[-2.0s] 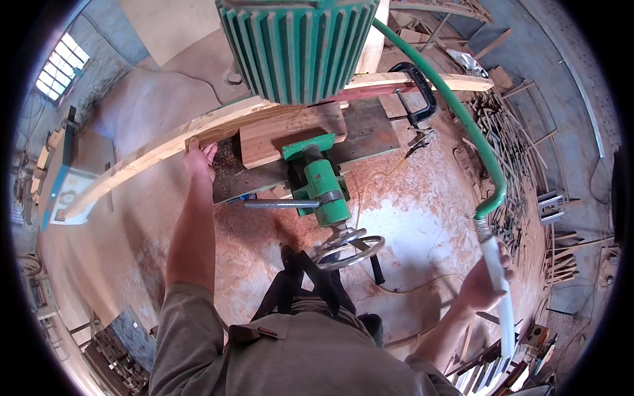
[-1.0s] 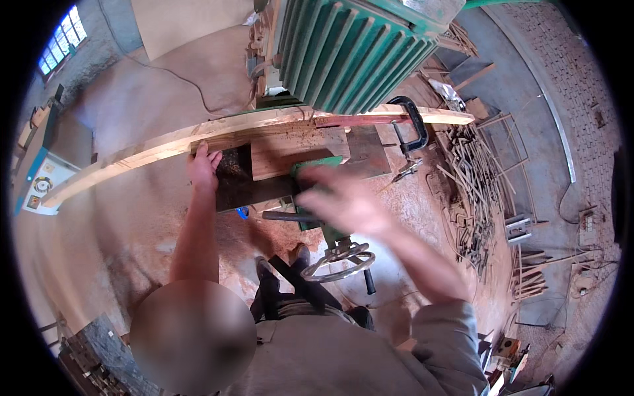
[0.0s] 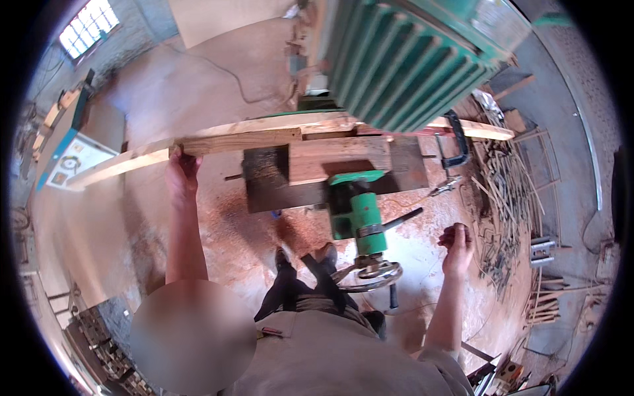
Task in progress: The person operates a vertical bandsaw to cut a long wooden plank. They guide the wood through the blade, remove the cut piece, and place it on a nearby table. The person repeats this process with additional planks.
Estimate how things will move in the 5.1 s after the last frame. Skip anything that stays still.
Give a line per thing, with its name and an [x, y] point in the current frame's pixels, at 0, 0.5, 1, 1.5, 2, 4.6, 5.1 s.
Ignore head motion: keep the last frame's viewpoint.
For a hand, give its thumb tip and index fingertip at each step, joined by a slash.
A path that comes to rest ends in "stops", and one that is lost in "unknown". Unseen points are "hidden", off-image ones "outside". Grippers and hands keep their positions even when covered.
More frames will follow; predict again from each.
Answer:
short brown wooden rail: [240, 142] [210, 173] [250, 178] [259, 131] [273, 137] [288, 133] [293, 135]
left hand: [178, 148]/[184, 144] [204, 190]/[192, 158] [176, 205]/[189, 203] [192, 146]/[198, 143] [210, 143]/[213, 142] [234, 141]/[234, 144] [233, 140]/[232, 146]
right hand: [460, 225]/[452, 226] [191, 212]/[196, 178] [272, 164]/[258, 159] [302, 196]/[291, 190] [415, 248]/[405, 234] unknown

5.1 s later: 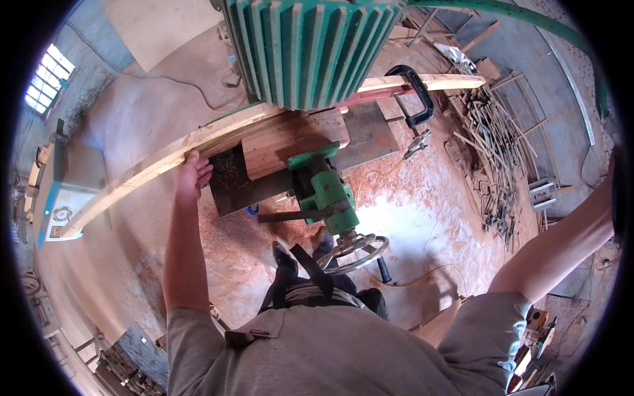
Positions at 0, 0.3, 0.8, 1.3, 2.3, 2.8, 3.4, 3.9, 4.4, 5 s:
green feed lever with white grip: hidden hidden [566, 120] [534, 161] hidden hidden hidden hidden hidden hidden
dark metal clamp lever: [291, 216] [291, 216] [291, 216] [291, 216] [291, 216] [334, 205] [377, 194] [377, 187] hidden hidden
short brown wooden rail: [253, 131] [253, 129] [252, 130] [253, 129] [253, 129] [257, 128] [246, 133] [183, 173] [437, 301] [456, 346]
left hand: [195, 151]/[199, 156] [198, 149]/[201, 153] [197, 150]/[201, 156] [196, 149]/[201, 155] [198, 147]/[205, 147] [200, 148]/[205, 146] [189, 152]/[196, 150] [118, 212]/[116, 194] [398, 307]/[406, 285] [428, 318]/[430, 313]

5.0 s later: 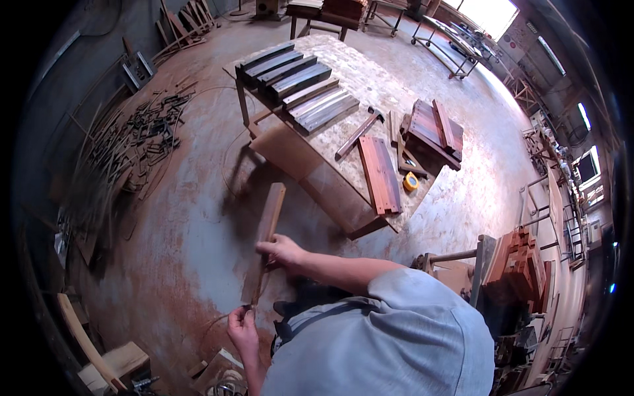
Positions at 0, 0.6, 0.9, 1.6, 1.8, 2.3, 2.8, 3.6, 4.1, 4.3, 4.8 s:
short brown wooden rail: [263, 243] [320, 107] [320, 102] [319, 107] [322, 102] hidden hidden hidden hidden hidden hidden
left hand: [248, 313]/[242, 309] [241, 323]/[244, 324] [256, 283]/[257, 285] [262, 230]/[260, 233] [261, 235]/[259, 237] [353, 355]/[353, 356] [394, 316]/[393, 310] [474, 378]/[476, 376] [516, 377]/[518, 377] stops
right hand: [258, 243]/[260, 244] [314, 105]/[315, 111] [313, 100]/[314, 106] [316, 102]/[315, 108] [299, 110]/[297, 115] [277, 273]/[279, 275] [287, 359]/[289, 353] [329, 395]/[328, 393] outside outside outside/[348, 395]

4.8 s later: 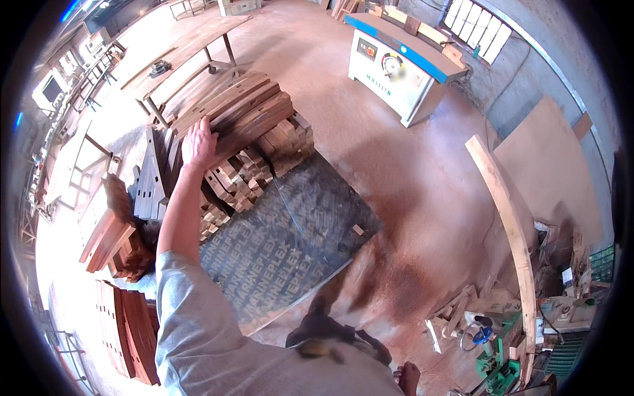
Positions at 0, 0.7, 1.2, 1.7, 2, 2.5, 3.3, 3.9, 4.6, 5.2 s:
short reddish-brown wooden rail: [241, 109] [408, 226] [470, 334] [505, 328] [515, 310] [508, 307] [503, 306] [501, 306] [500, 304] [503, 316]
left hand: [214, 134]/[206, 123] [370, 250]/[372, 239] [450, 325]/[450, 316] [509, 297]/[506, 301] [523, 287]/[520, 289] [520, 287]/[516, 286] [519, 284]/[516, 288] [518, 285]/[515, 288] [517, 280]/[515, 284] [519, 297]/[515, 296]
right hand: [407, 363]/[404, 365] [424, 321]/[428, 310] [492, 350]/[490, 345] [519, 341]/[514, 336] [504, 352]/[500, 348] [500, 383]/[501, 378] outside outside outside outside

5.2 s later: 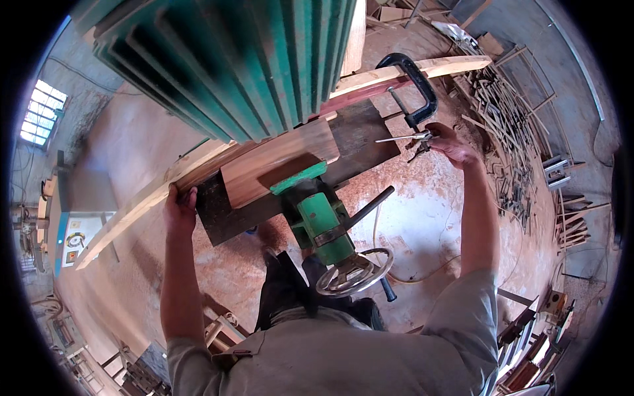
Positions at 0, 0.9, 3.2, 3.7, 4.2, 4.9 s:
green feed lever with white grip: hidden hidden hidden hidden [595, 114] [534, 171]
dark metal clamp lever: [368, 208] [366, 213] [279, 245] stops
right hand: [430, 143]/[426, 128] [418, 180]/[391, 182] unknown

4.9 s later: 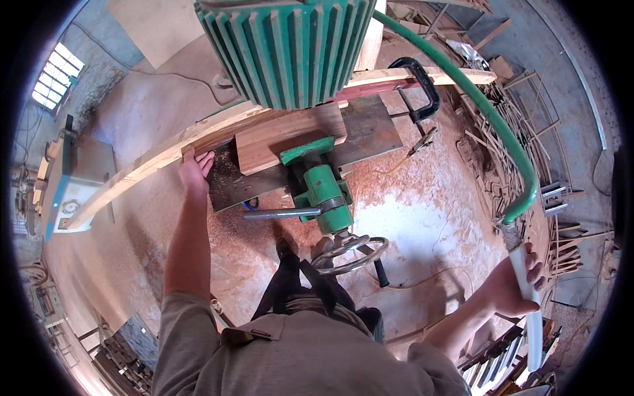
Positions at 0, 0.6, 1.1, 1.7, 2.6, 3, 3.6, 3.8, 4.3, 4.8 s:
green feed lever with white grip: [523, 160] [548, 146] hidden hidden hidden hidden hidden hidden hidden hidden
dark metal clamp lever: [281, 213] [281, 213] [281, 213] [350, 195] [368, 189] stops
short reddish-brown wooden rail: [251, 123] [252, 121] [248, 124] [246, 132] [154, 170] [172, 193] [217, 162] [220, 144] [229, 132] [246, 127]
left hand: [190, 148]/[198, 148] [195, 144]/[203, 145] [204, 143]/[211, 143] [205, 147]/[211, 147] [107, 193]/[112, 186] [172, 215]/[160, 197] [155, 201]/[164, 195] [157, 174]/[164, 169] [172, 154]/[176, 151] [189, 149]/[192, 146]
right hand: [536, 311]/[539, 284] [571, 300]/[576, 269] unknown

